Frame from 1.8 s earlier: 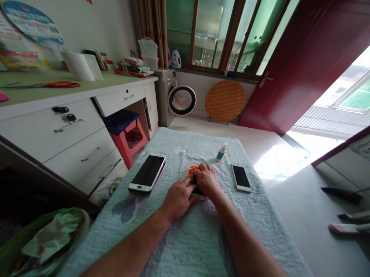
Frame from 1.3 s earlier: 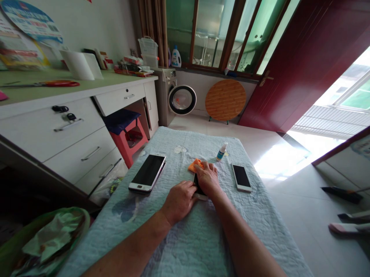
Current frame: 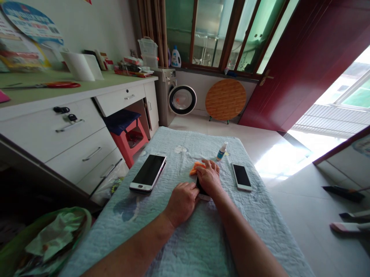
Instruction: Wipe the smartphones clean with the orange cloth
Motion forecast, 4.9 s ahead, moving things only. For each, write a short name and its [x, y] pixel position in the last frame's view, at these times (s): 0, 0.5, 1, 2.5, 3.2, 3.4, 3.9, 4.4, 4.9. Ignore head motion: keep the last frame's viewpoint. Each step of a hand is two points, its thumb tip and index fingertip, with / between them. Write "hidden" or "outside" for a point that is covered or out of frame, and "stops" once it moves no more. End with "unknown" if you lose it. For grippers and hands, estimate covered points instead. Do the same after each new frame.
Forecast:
orange cloth: [197, 168] [196, 167] [194, 176] [200, 166] [203, 165] [205, 166] [198, 175] [205, 166] [204, 166]
right hand: [197, 170]/[194, 171] [196, 172]/[194, 171] [196, 180]/[192, 183] [200, 172]/[200, 174] [204, 171]/[203, 171] [207, 171]/[206, 172] [201, 178]/[200, 181] [208, 169]/[205, 169] [208, 170]/[204, 169]

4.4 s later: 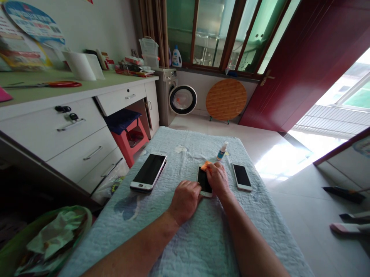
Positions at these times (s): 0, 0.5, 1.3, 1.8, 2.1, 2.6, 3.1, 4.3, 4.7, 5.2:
orange cloth: [205, 165] [205, 166] [203, 169] [206, 168] [206, 174] [202, 186] [205, 189] [202, 193] [199, 192] [204, 193]
left hand: [203, 195]/[202, 193] [202, 194]/[201, 193] [200, 195]/[201, 192] [200, 195]/[201, 191] [202, 194]/[201, 193] [202, 191]/[202, 185] [195, 190]/[201, 177] [195, 190]/[203, 189] stops
right hand: [208, 169]/[206, 169] [208, 170]/[205, 169] [205, 171]/[204, 173] [210, 170]/[208, 171] [210, 177]/[209, 178] [202, 190]/[203, 190] [206, 192]/[207, 192] [204, 194]/[205, 193] [200, 192]/[202, 192] [207, 194]/[207, 194]

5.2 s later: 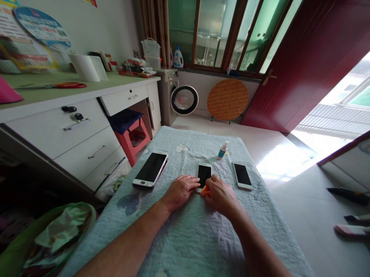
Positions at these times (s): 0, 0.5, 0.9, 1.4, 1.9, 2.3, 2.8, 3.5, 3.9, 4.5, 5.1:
orange cloth: [205, 191] [196, 190] [204, 190] [203, 190] [198, 189] [203, 190] [205, 191] [208, 185] [209, 174] [210, 172] [208, 178]
right hand: [208, 192]/[207, 192] [199, 191]/[200, 189] [207, 193]/[207, 191] [206, 192]/[206, 191] [199, 191]/[200, 189] [204, 191]/[204, 190] [207, 191]/[205, 192] [212, 188]/[208, 188] [212, 177]/[207, 176] [213, 177]/[209, 176] [212, 181]/[210, 180]

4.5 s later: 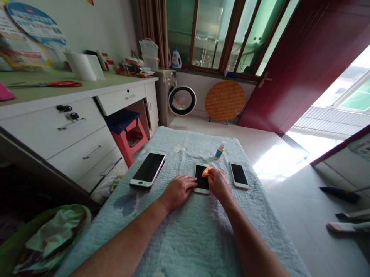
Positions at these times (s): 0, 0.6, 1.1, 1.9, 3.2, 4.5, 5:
orange cloth: [207, 172] [205, 177] [205, 177] [206, 174] [213, 181] [208, 181] [209, 181]
left hand: [193, 189]/[200, 186] [193, 188]/[200, 186] [193, 189]/[200, 186] [194, 191]/[200, 186] [192, 186]/[194, 181] [195, 196]/[194, 180] [199, 194]/[193, 181]
right hand: [210, 177]/[206, 175] [209, 180]/[207, 180] [209, 181]/[206, 179] [210, 178]/[206, 177] [211, 182]/[209, 182] [205, 183]/[203, 175] [205, 181]/[203, 174]

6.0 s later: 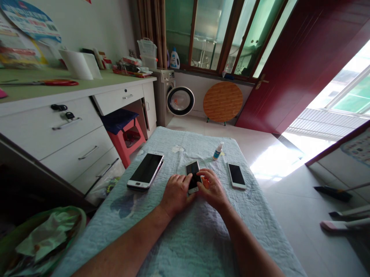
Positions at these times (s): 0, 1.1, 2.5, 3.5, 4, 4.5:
orange cloth: [206, 183] [200, 187] [202, 188] [198, 172] [195, 176] [195, 175]
left hand: [198, 192]/[193, 176] [188, 187]/[190, 169] [185, 185]/[184, 168] [198, 196]/[189, 173] [198, 197]/[188, 177] [199, 199]/[190, 177]
right hand: [200, 184]/[196, 176] [195, 191]/[188, 172] [203, 192]/[202, 188] [200, 176]/[198, 176] [197, 181]/[192, 178] [196, 179]/[194, 180]

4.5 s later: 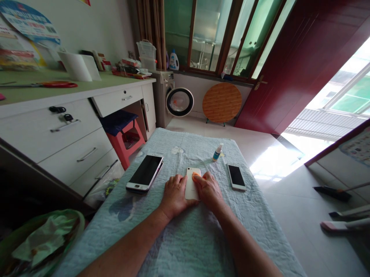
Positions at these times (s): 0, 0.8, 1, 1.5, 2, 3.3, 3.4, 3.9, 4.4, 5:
orange cloth: [195, 177] [199, 173] [200, 173] [198, 187] [198, 172] [190, 191] [191, 193] [197, 175] [198, 176] [200, 172]
left hand: [198, 201]/[189, 179] [196, 202]/[190, 180] [197, 203]/[190, 180] [200, 201]/[191, 179] [199, 201]/[192, 178] [198, 198]/[190, 172] [198, 198]/[191, 173] [199, 201]/[194, 179] [199, 201]/[194, 183] [200, 201]/[193, 186]
right hand: [195, 181]/[193, 181] [198, 177]/[196, 179] [199, 176]/[197, 179] [201, 190]/[198, 195] [198, 176]/[197, 179] [194, 193]/[187, 197] [196, 196]/[187, 199] [198, 177]/[195, 179] [198, 176]/[196, 179] [200, 172]/[198, 176]

